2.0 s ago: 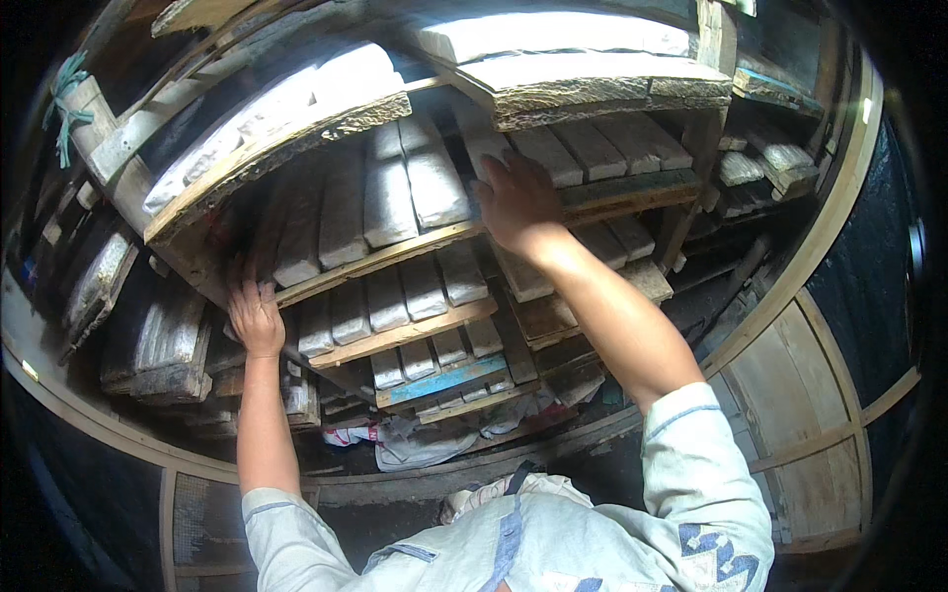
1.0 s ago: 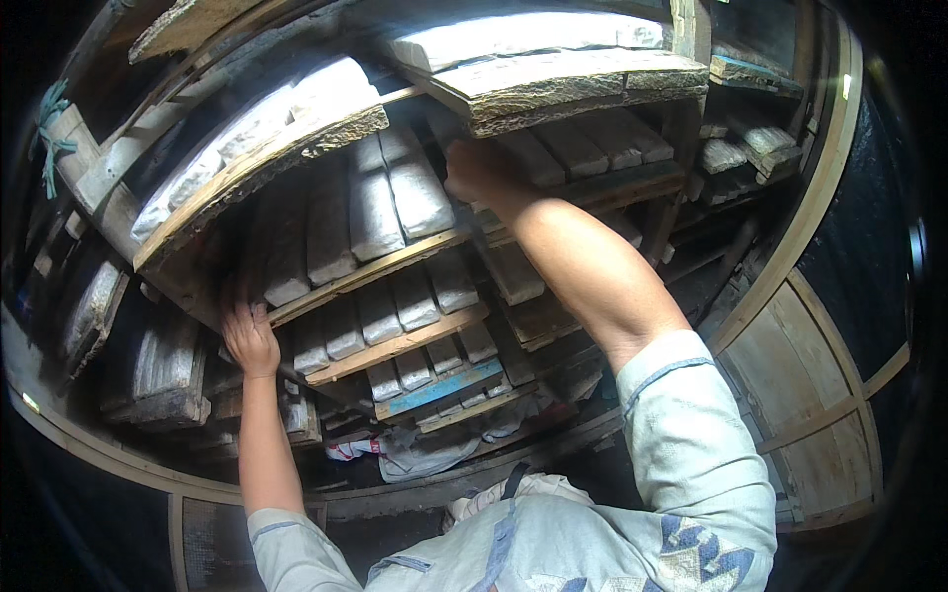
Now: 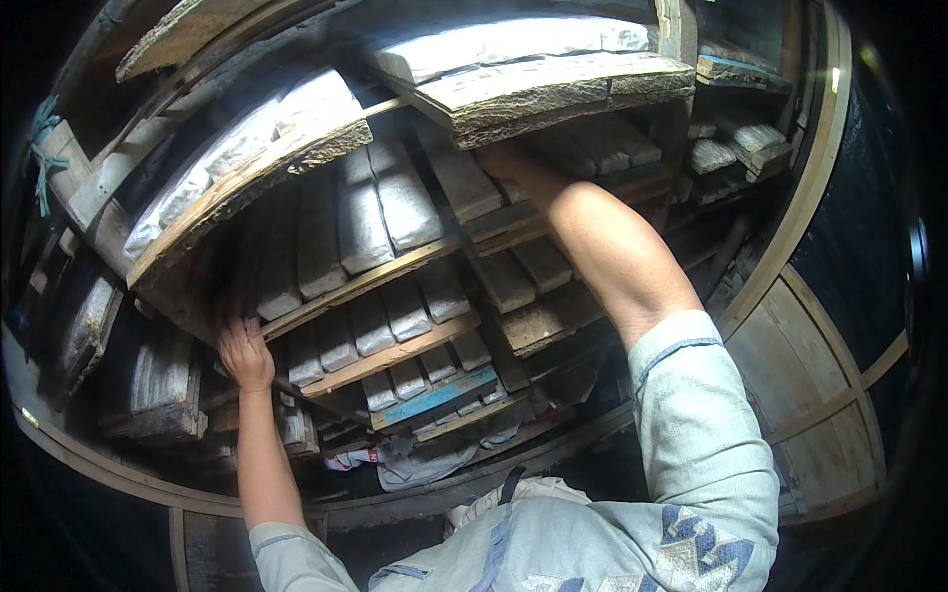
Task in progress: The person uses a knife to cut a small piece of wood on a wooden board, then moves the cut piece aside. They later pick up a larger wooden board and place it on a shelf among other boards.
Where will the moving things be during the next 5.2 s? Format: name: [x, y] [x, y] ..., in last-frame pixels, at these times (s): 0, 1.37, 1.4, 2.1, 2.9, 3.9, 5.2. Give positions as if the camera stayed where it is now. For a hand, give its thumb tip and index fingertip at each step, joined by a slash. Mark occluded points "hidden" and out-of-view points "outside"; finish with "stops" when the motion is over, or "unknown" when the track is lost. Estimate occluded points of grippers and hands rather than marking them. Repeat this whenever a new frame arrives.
left hand: [250, 321]/[233, 299] [241, 329]/[228, 316] [239, 329]/[226, 316] [237, 323]/[217, 302] [241, 319]/[222, 293] [221, 331]/[205, 310] [230, 337]/[223, 323]
right hand: [474, 143]/[478, 140] [569, 131]/[574, 132] [577, 132]/[581, 132] [614, 180]/[638, 193] [577, 184]/[592, 186] [580, 126]/[573, 119] [561, 126]/[554, 112]

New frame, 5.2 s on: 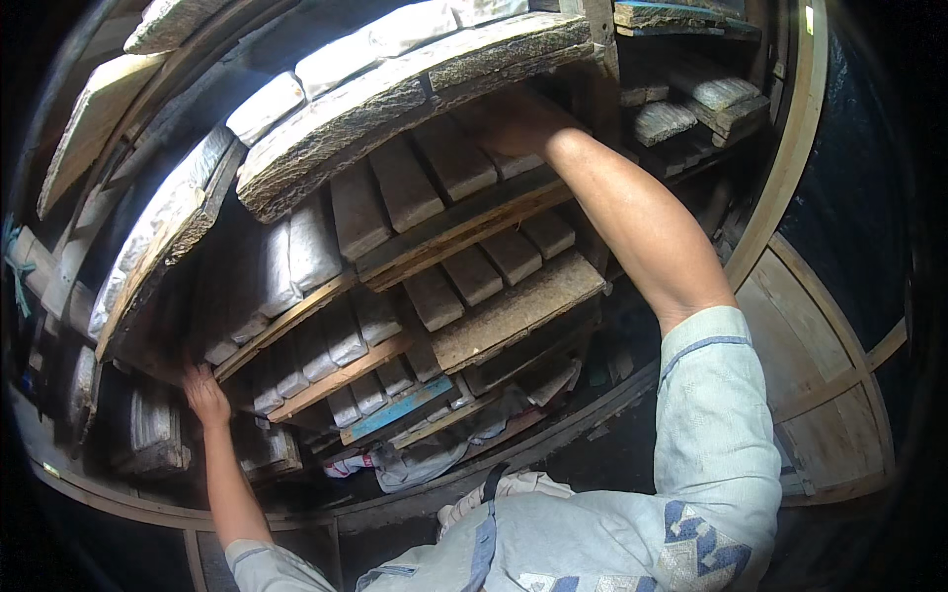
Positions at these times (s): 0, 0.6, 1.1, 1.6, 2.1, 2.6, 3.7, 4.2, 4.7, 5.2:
left hand: [206, 373]/[199, 360] [214, 368]/[207, 353] [200, 369]/[184, 355] [338, 450]/[327, 452] [361, 429]/[355, 427] [362, 428]/[358, 423] [337, 369]/[329, 352] stops
right hand: [477, 117]/[471, 103] [487, 120]/[483, 107] [506, 298]/[494, 272] [601, 450]/[602, 441] [592, 467]/[596, 458] [590, 474]/[592, 468] [363, 358]/[348, 340] [396, 338]/[384, 322] [426, 304]/[429, 282] [429, 299]/[434, 277]

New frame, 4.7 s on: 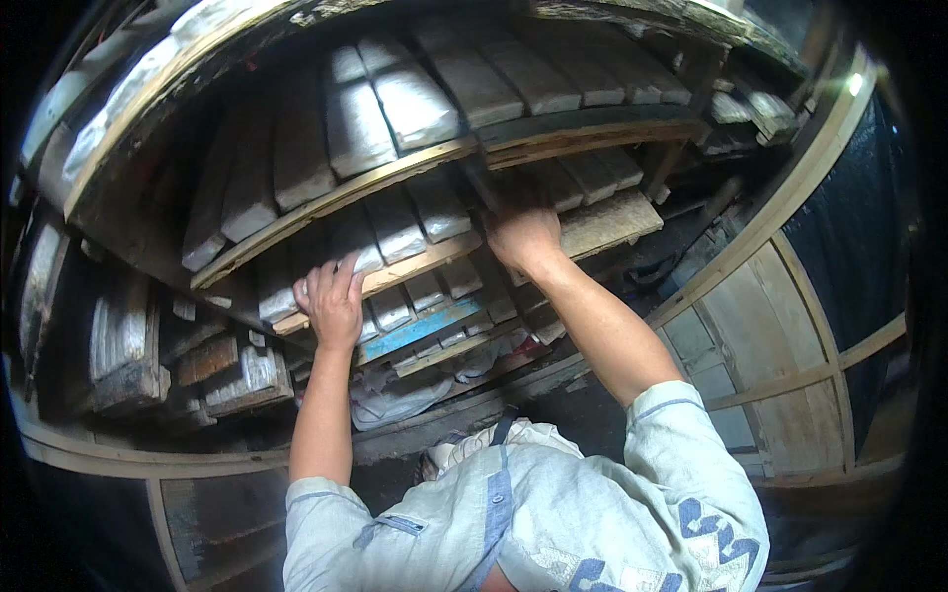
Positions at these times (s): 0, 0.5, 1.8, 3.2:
plastic-wrapped white block: [514, 197] [506, 192] [500, 193] [486, 201]
right hand: [488, 209]/[493, 189] [486, 207]/[493, 186] [486, 213]/[483, 184] [511, 193]/[524, 145]

